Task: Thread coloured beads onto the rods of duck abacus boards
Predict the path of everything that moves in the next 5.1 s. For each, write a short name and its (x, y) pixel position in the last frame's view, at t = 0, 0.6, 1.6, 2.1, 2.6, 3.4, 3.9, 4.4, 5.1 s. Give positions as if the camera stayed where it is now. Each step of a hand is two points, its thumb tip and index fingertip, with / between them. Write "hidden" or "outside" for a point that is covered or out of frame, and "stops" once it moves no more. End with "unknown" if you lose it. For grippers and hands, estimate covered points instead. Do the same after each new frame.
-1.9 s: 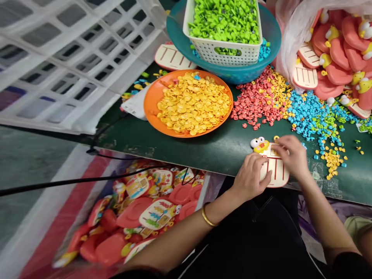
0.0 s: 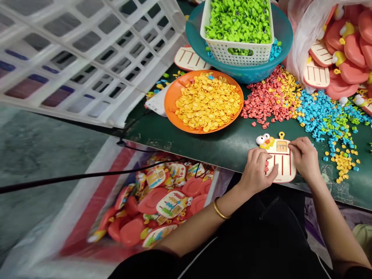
left hand: (276, 166)/(272, 159) (278, 164)/(274, 163) (271, 124)/(276, 124) (281, 170)/(280, 153) (280, 168)/(273, 156) (277, 166)/(276, 148) (278, 166)/(281, 145) (278, 166)/(281, 153) (282, 168)/(283, 153)
right hand: (293, 149)/(289, 149) (281, 155)/(273, 157) (296, 118)/(289, 116) (295, 142)/(293, 143) (288, 152)/(280, 150) (285, 152)/(280, 152) (297, 139)/(292, 138) (292, 141)/(290, 141) (285, 125)/(284, 128)

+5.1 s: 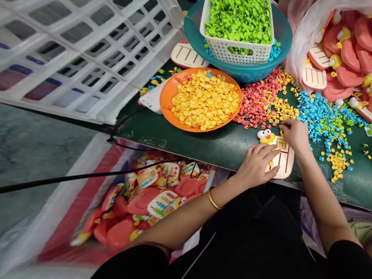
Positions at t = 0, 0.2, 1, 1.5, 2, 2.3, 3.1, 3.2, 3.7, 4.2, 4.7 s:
cream and red duck abacus board: (279, 157) (279, 158) (280, 158) (280, 158) (280, 157) (279, 157) (280, 156) (277, 156) (274, 155) stops
small blue bead: hidden hidden hidden hidden hidden hidden hidden hidden (285, 147) (281, 151) (276, 155)
left hand: (280, 168)/(281, 153) (280, 168)/(280, 155) (280, 169)/(277, 156) (281, 168)/(282, 153) (280, 169)/(279, 155) (280, 169)/(277, 158) (280, 168)/(293, 157) (281, 166)/(291, 154) (281, 163)/(285, 149) (275, 158)/(277, 150) (277, 158)/(275, 150)
right hand: (283, 126)/(282, 128) (293, 140)/(290, 141) (296, 136)/(292, 136) (294, 145)/(292, 144) (302, 144)/(299, 145) (292, 145)/(287, 146) (292, 141)/(288, 141) (292, 143)/(286, 142) (285, 150)/(281, 142) (279, 153)/(273, 148) (288, 128)/(286, 128)

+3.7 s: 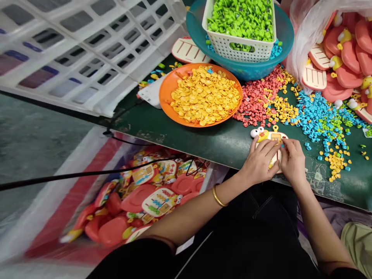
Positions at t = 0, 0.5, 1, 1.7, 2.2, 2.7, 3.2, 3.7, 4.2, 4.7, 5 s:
cream and red duck abacus board: (272, 152) (270, 151) (272, 151) (274, 152) (274, 152) (274, 153) (279, 153) (279, 151) (284, 153) stops
small blue bead: (283, 146) (278, 149) (274, 153) (274, 159) (280, 163) stops
left hand: (279, 160)/(283, 147) (273, 155)/(274, 148) (274, 155)/(273, 148) (281, 164)/(280, 150) (279, 163)/(281, 148) (280, 168)/(276, 151) (286, 167)/(287, 152) (285, 170)/(283, 150) (290, 172)/(292, 149) (295, 172)/(300, 151) (294, 173)/(298, 152)
right hand: (283, 148)/(279, 140) (277, 150)/(271, 145) (286, 126)/(284, 126) (273, 113)/(272, 112) (283, 113)/(279, 110) (288, 145)/(279, 145) (302, 140)/(298, 140) (292, 151)/(283, 148) (314, 128)/(317, 124) (318, 140)/(317, 138) (299, 143)/(294, 142)

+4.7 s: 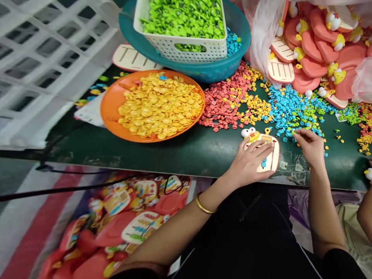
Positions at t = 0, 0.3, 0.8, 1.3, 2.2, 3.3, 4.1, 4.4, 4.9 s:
cream and red duck abacus board: (264, 155) (263, 155) (264, 156) (265, 155) (264, 155) (262, 156) (260, 155) (257, 155) (256, 155)
small green bead: hidden hidden hidden (277, 141) (270, 151) (266, 160) stops
left hand: (274, 171)/(276, 149) (273, 172)/(275, 150) (268, 154)/(267, 153) (266, 157)/(276, 156) (279, 171)/(271, 152) (277, 172)/(272, 150) (276, 167)/(277, 152) (274, 171)/(279, 165) (273, 162)/(270, 178)
right hand: (292, 135)/(292, 133) (274, 141)/(270, 141) (277, 145)/(273, 146) (282, 139)/(278, 140) (276, 142)/(270, 141) (290, 131)/(288, 129) (295, 146)/(293, 147) (296, 145)/(295, 148) (275, 171)/(271, 166)

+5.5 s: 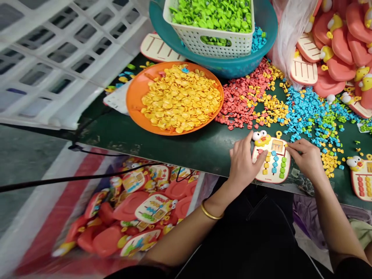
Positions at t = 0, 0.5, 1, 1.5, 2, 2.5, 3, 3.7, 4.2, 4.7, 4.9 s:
cream and red duck abacus board: (271, 159) (272, 170) (129, 212) (145, 190) stops
cream and red duck abacus board: (303, 71) (303, 71) (300, 72) (251, 165) (257, 171) (259, 168) (259, 168) (261, 169) (262, 173) (261, 169) (263, 168)
left hand: (267, 151)/(254, 131) (266, 177)/(248, 156) (148, 221)/(166, 194) (245, 159)/(236, 141) (256, 183)/(258, 161) (259, 181)/(260, 158) (261, 180)/(262, 154) (262, 181)/(262, 154) (263, 182)/(261, 152) (260, 180)/(264, 163) (260, 179)/(264, 161)
right hand: (288, 147)/(284, 148) (291, 163)/(287, 157) (305, 84)/(302, 70) (273, 159)/(262, 157) (273, 138)/(268, 136) (275, 140)/(270, 139) (275, 163)/(264, 158) (278, 162)/(269, 161) (259, 143)/(259, 144) (277, 150)/(271, 147) (278, 154)/(271, 149)

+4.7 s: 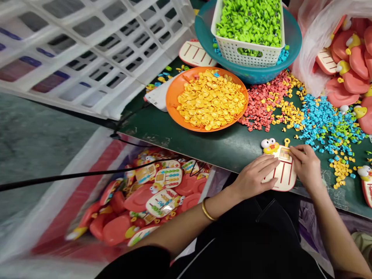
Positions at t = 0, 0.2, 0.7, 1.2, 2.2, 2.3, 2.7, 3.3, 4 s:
left hand: (277, 179)/(282, 163) (276, 178)/(281, 161) (274, 176)/(280, 164) (275, 176)/(282, 165) (275, 173)/(275, 160) (275, 172)/(275, 160) (276, 176)/(271, 170) (280, 180)/(276, 159) (280, 176)/(273, 160)
right hand: (293, 152)/(287, 149) (294, 156)/(287, 151) (297, 163)/(288, 159) (292, 162)/(289, 157) (289, 162)/(286, 163) (282, 162)/(280, 162) (274, 162)/(272, 161) (267, 129)/(264, 130) (292, 148)/(287, 146)

